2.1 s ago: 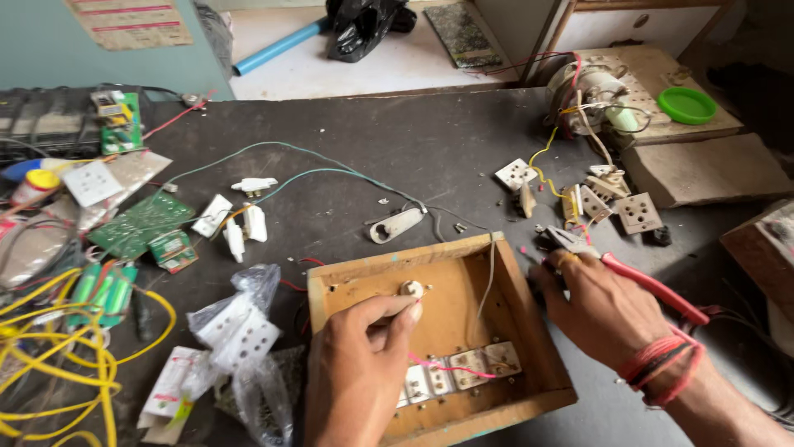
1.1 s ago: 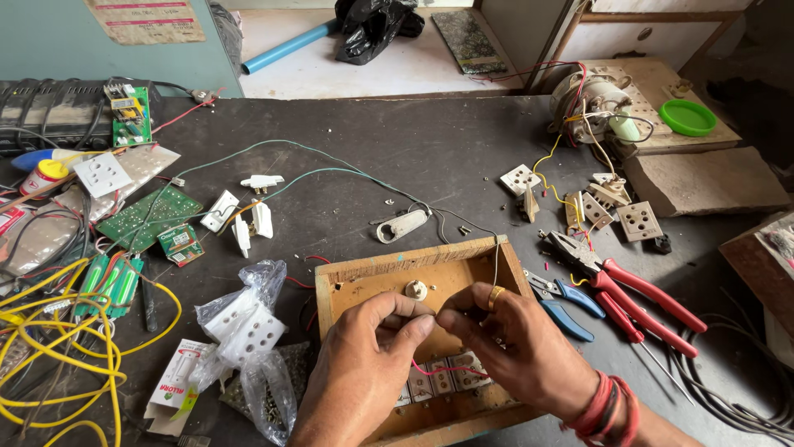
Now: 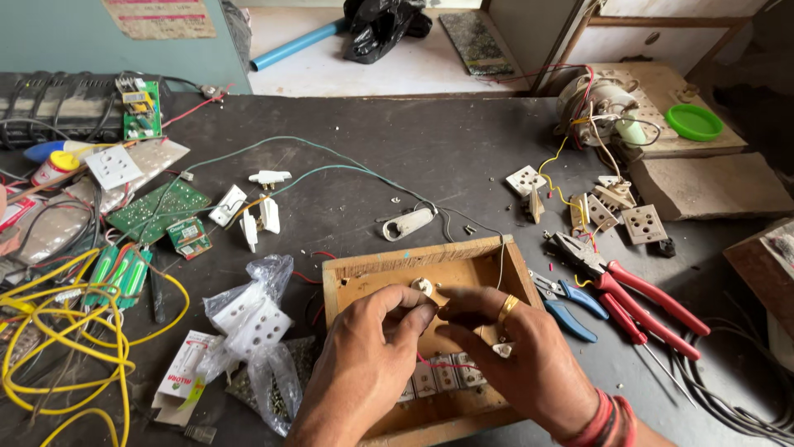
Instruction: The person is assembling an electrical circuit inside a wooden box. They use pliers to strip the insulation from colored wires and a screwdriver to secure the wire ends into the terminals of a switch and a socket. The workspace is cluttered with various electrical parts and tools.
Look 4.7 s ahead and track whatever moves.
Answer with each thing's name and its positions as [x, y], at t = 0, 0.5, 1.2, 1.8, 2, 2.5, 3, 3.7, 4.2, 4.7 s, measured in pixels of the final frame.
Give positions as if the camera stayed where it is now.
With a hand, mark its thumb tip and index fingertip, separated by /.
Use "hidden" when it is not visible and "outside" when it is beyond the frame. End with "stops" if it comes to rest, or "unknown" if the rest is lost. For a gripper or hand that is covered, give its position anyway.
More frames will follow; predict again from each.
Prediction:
red-handled screwdriver: [636, 335] [636, 335] [636, 335] [636, 335] [636, 335] [636, 335] [633, 331] [612, 220] [460, 249] [451, 252]
short pink wire: [422, 359] [425, 359] [423, 363] [422, 359] [423, 363] [423, 362] [422, 343] [429, 344] stops
left hand: [428, 306]/[420, 299] [438, 307]/[426, 309] [434, 306]/[425, 311] [436, 310]/[425, 316] [437, 315]/[426, 324] [435, 315]/[425, 315] [409, 296]/[398, 293] [403, 296]/[399, 285] [402, 297]/[396, 289] [405, 297]/[399, 293]
right hand: [447, 338]/[447, 296] [460, 289]/[459, 330] [451, 324]/[450, 307] [463, 308]/[445, 311] [459, 312]/[448, 317] [456, 312]/[445, 304] [608, 314]/[619, 279] [621, 211]/[614, 179] [467, 248]/[474, 206] [446, 260]/[456, 217]

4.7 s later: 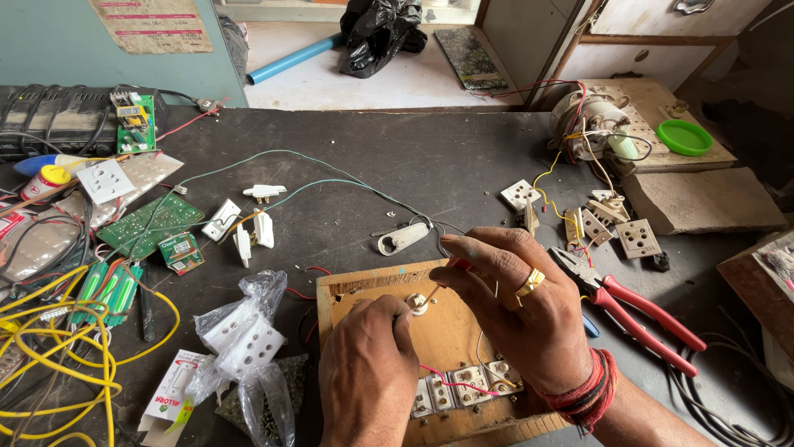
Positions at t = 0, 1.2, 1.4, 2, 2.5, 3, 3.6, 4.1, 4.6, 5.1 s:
red-handled screwdriver: [447, 277] [432, 280] [430, 280] [428, 278] [427, 277] [425, 281] [423, 280] [433, 277] [463, 314] [460, 313]
left hand: [403, 316]/[397, 312] [402, 314]/[397, 311] [399, 311]/[397, 310] [399, 310]/[397, 319] [402, 308]/[398, 317] [396, 308]/[395, 320] [398, 307]/[397, 314] [397, 303]/[399, 311] [404, 308]/[392, 296] [408, 311]/[403, 304]
right hand: [443, 281]/[453, 239] [438, 281]/[431, 238] [437, 277]/[429, 234] [443, 273]/[432, 232] [445, 273]/[431, 234] [443, 277]/[434, 237] [447, 276]/[430, 237] [461, 275]/[444, 234] [436, 325]/[419, 310] [438, 317]/[430, 297]

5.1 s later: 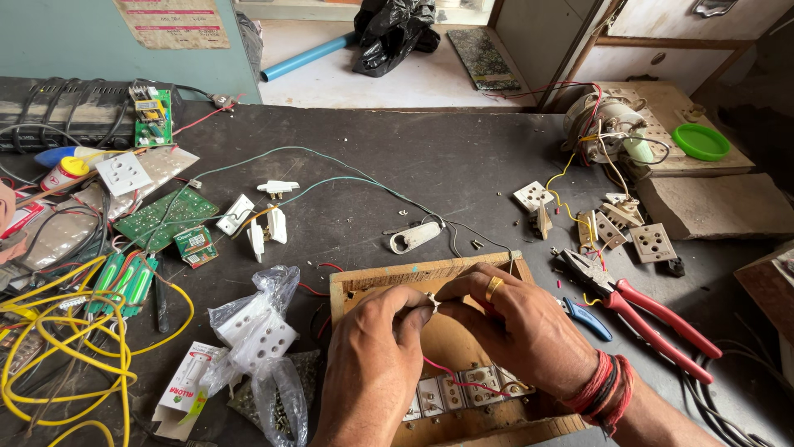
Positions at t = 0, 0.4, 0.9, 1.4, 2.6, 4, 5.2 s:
red-handled screwdriver: [478, 312] [474, 310] [470, 309] [469, 304] [471, 304] hidden [458, 277]
right hand: [452, 316]/[444, 295] [449, 316]/[445, 297] [446, 314]/[439, 298] [444, 312]/[436, 298] [447, 311]/[442, 293] [466, 310]/[450, 290] [471, 271]/[465, 238]

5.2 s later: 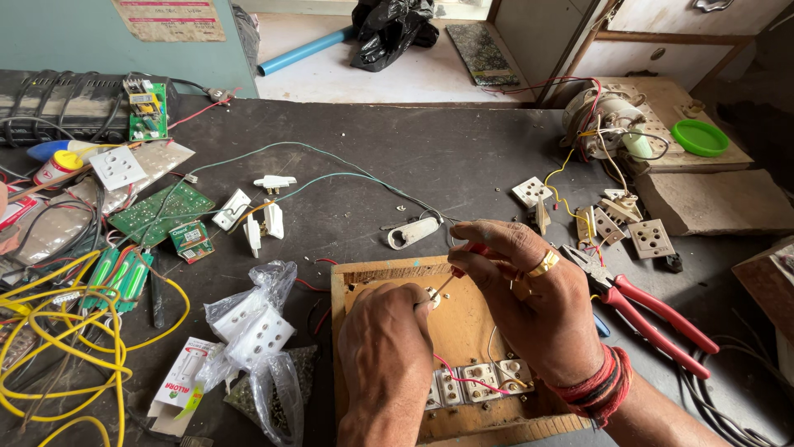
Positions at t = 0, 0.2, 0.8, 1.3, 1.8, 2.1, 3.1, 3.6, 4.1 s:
red-handled screwdriver: [457, 272] [457, 273] [450, 277] [453, 284] [447, 284] [455, 275] [443, 281] [559, 233] [495, 367]
short pink wire: [440, 360] [442, 360] [443, 362] [446, 362] [444, 362] [442, 365] [442, 364] [434, 352] [444, 343]
left hand: [425, 303]/[418, 297] [427, 303]/[419, 297] [423, 301]/[417, 319] [431, 304]/[424, 303] [428, 305]/[421, 301] [424, 305]/[417, 306] [424, 306]/[414, 312] [428, 312]/[421, 300] [448, 326]/[415, 298]
right hand: [469, 266]/[463, 232] [468, 269]/[455, 233] [450, 277]/[441, 223] [460, 278]/[445, 221] [453, 269]/[444, 215] [459, 267]/[445, 208] [457, 277]/[435, 216] [533, 253]/[523, 213] [481, 384]/[468, 364]

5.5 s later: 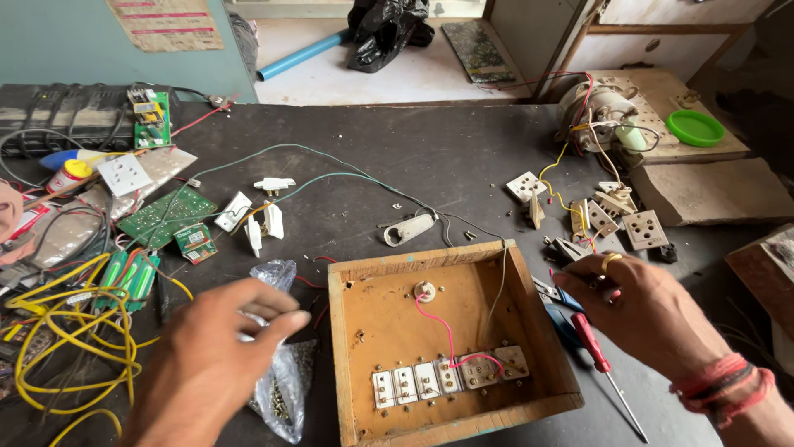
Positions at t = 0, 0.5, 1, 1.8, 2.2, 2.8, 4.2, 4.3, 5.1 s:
yellow wire with pink strand: [558, 199] [558, 199] [558, 199] [546, 189] [674, 221] [453, 303] [409, 353] [405, 359] [407, 352]
left hand: [304, 314]/[291, 306] [220, 374]/[196, 353] [251, 297]/[242, 298] [246, 292]/[238, 290] [256, 284]/[243, 283] [401, 255]/[435, 245] [431, 360]/[410, 350] [432, 360]/[413, 353] [437, 358]/[424, 354]
right hand: [559, 291]/[563, 279] [510, 342]/[501, 325] [606, 279]/[612, 274] [589, 297]/[577, 279] [750, 188]/[706, 206] [553, 367]/[533, 369] [500, 368]/[476, 353] [487, 381]/[471, 360] [498, 373]/[489, 360]

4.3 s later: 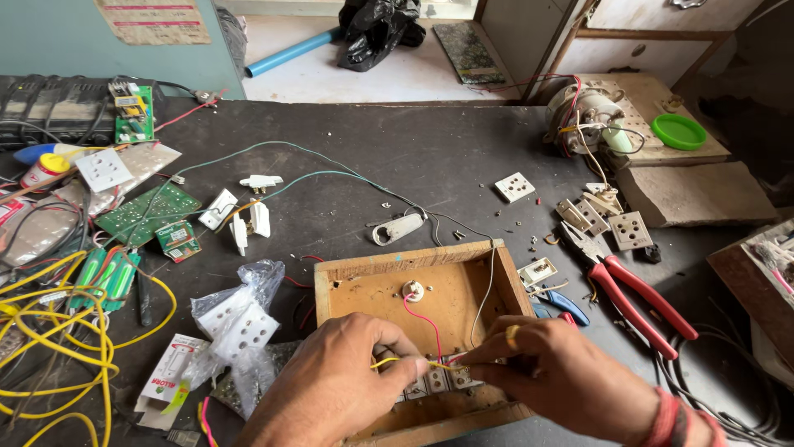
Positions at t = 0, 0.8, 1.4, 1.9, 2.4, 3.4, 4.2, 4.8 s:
blue-handled wire cutters: [558, 304] [558, 304] [558, 304] [558, 304] [558, 304] [567, 296] [652, 280] [524, 288]
yellow wire with pink strand: [395, 360] [397, 353] [404, 359] [424, 353] [428, 353] [412, 334] [433, 301] [405, 316]
left hand: [422, 362]/[403, 355] [427, 360]/[414, 356] [436, 377]/[424, 366] [433, 371]/[427, 369] [444, 376]/[435, 372] [444, 341]/[418, 336] [417, 320]/[422, 301] [446, 309]/[425, 326]
right hand: [477, 383]/[461, 362] [488, 375]/[479, 362] [493, 383]/[486, 371] [575, 357]/[600, 348] [591, 349]/[622, 347] [543, 318]/[540, 274] [635, 294]/[635, 274] [511, 326]/[520, 279]

